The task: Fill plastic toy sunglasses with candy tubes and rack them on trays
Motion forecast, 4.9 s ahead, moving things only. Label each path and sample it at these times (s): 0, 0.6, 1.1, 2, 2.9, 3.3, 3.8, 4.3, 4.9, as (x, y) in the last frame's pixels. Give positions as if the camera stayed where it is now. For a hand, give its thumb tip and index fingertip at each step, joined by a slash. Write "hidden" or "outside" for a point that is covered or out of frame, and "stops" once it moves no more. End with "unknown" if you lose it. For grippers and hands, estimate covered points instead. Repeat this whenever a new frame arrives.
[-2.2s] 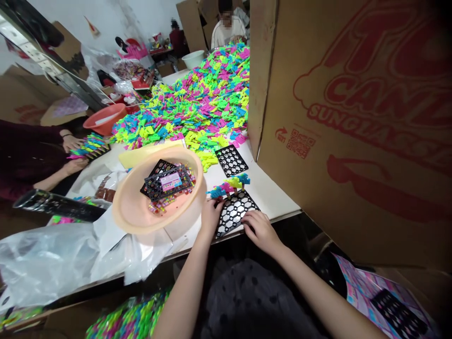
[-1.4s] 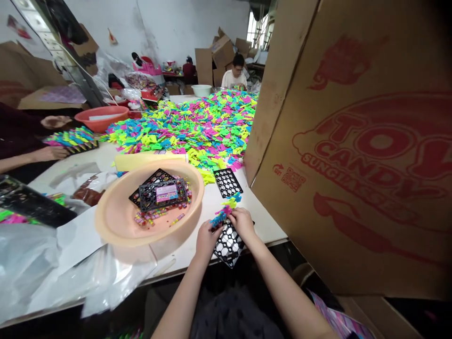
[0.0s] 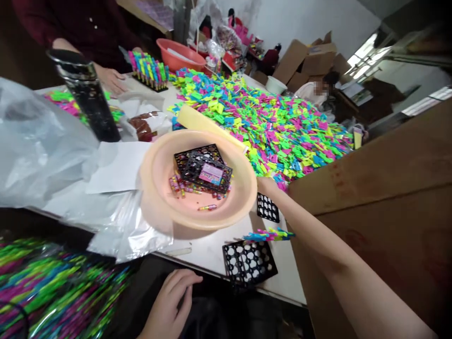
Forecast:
black perforated tray with toys: (249, 261) (249, 261) (249, 261) (249, 261) (249, 261) (249, 261) (249, 261) (252, 262) (260, 263)
yellow plastic toy: hidden (156, 250) (129, 272) (213, 331) outside outside (229, 316) (279, 271) (265, 258)
clear candy tube: (208, 207) (199, 209) (210, 202) (239, 294) (269, 333) (269, 336) (226, 299) (252, 270) hidden
left hand: (189, 289)/(202, 282) (168, 245)/(166, 249) (144, 267)/(149, 254) (219, 324)/(212, 298) outside outside (241, 317)/(227, 304) (225, 289)/(236, 267) (225, 289)/(241, 275)
right hand: (254, 189)/(254, 186) (186, 213)/(188, 215) (191, 202)/(196, 209) (241, 329)/(234, 313) outside outside (236, 325)/(234, 314) (266, 292)/(260, 280) (254, 262)/(247, 258)

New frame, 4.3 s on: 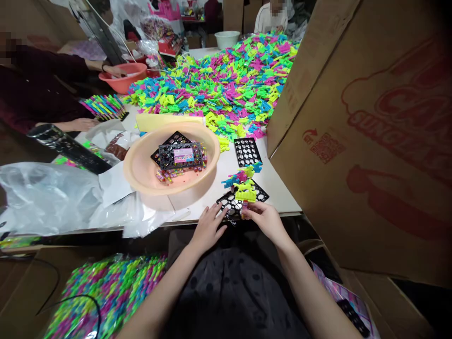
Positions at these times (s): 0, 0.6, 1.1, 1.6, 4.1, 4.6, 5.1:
black perforated tray with toys: (242, 201) (249, 198) (250, 198) (248, 198) (232, 205) stops
yellow plastic toy: (245, 191) (240, 190) (239, 192) (237, 191) (217, 186) stops
yellow plastic toy: hidden hidden hidden hidden hidden (207, 150) (218, 188)
clear candy tube: hidden hidden hidden hidden hidden (175, 171) (223, 198)
left hand: (224, 225)/(228, 209) (230, 227)/(238, 214) (230, 229)/(238, 216) (229, 228)/(238, 216) (167, 180)/(165, 180) (170, 178)/(168, 181) (222, 207)/(215, 206)
right hand: (242, 209)/(240, 206) (236, 198)/(232, 199) stops

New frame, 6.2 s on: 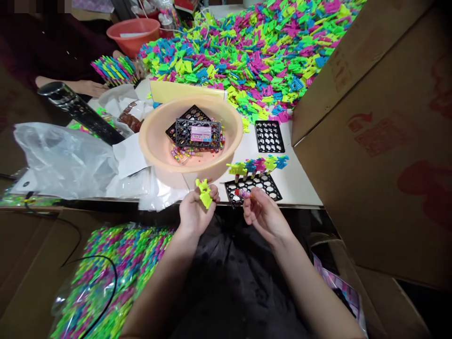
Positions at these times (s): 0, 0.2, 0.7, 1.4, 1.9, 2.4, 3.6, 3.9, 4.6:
black perforated tray with toys: (253, 189) (253, 189) (253, 189) (253, 189) (253, 189) (245, 190) (261, 179) stops
yellow plastic toy: (238, 169) (238, 169) (238, 169) (238, 169) (238, 169) (238, 169) (251, 177) (251, 177) (246, 176)
yellow plastic toy: (204, 193) (200, 191) (212, 191) (212, 197) (187, 198) (239, 190) (239, 183) (242, 183) (249, 191)
clear candy tube: (243, 194) (237, 200) (225, 204) (225, 204) (218, 206) hidden hidden hidden hidden
left hand: (206, 192)/(211, 181) (201, 180)/(210, 175) (216, 183)/(222, 181) (221, 184)/(224, 185) (211, 187)/(217, 190) (228, 201)/(232, 188) (248, 217)/(252, 205) stops
right hand: (254, 192)/(252, 195) (238, 205)/(233, 200) (225, 206)/(216, 203) (225, 206)/(217, 200) (218, 208)/(210, 207) (248, 199)/(248, 199) (243, 191)/(242, 195) stops

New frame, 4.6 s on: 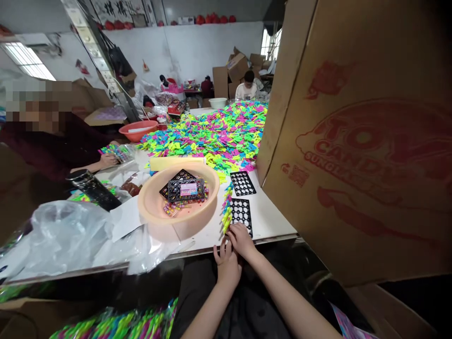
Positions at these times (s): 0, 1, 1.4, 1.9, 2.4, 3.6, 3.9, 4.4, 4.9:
yellow plastic toy: (227, 218) (234, 226) (232, 228) (230, 230) hidden (233, 230) (228, 228) stops
yellow plastic toy: (226, 226) (231, 227) (228, 231) (228, 234) hidden (233, 238) (229, 237) stops
clear candy tube: hidden hidden hidden hidden hidden hidden (181, 190) (193, 204) (212, 228)
left hand: (239, 258)/(239, 244) (192, 214)/(192, 213) (193, 213)/(193, 213) (194, 211)/(194, 209) (189, 207)/(191, 205) (192, 206)/(195, 201) (185, 191)/(189, 187) unknown
right hand: (228, 230)/(227, 236) (230, 198)/(226, 198) (228, 203)/(228, 206) (227, 206)/(227, 209) (226, 201)/(226, 207) (228, 206)/(225, 208) (237, 190)/(233, 190) (242, 165)/(245, 164) unknown

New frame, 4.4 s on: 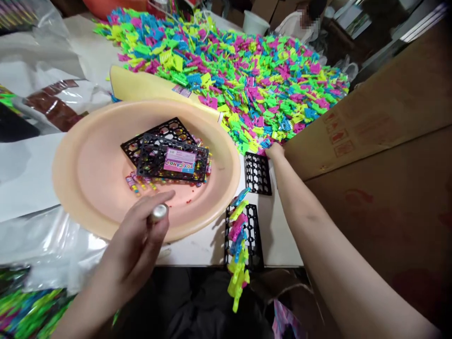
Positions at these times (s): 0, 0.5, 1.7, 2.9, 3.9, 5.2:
yellow plastic toy: (238, 271) (238, 271) (238, 271) (238, 271) (238, 271) (224, 254)
yellow plastic toy: (236, 290) (236, 290) (236, 290) (236, 290) (236, 290) (223, 272)
clear candy tube: (189, 237) outside outside outside outside hidden

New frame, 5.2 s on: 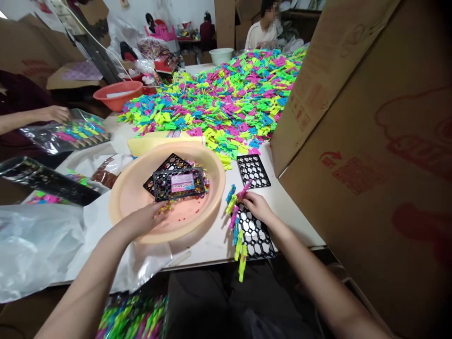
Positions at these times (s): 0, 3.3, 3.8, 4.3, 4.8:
yellow plastic toy: hidden (190, 261) (196, 270) (216, 291) (237, 300)
clear candy tube: (165, 207) (217, 262) (229, 279) (255, 292) (267, 309)
left hand: (169, 215)/(169, 203) (193, 272)/(188, 233) (199, 283)/(189, 255) (222, 289)/(216, 270) (245, 292)/(238, 288)
right hand: (241, 199)/(236, 199) (227, 254)/(212, 265) (223, 290)/(227, 275) (245, 300)/(240, 284) (259, 318)/(248, 302)

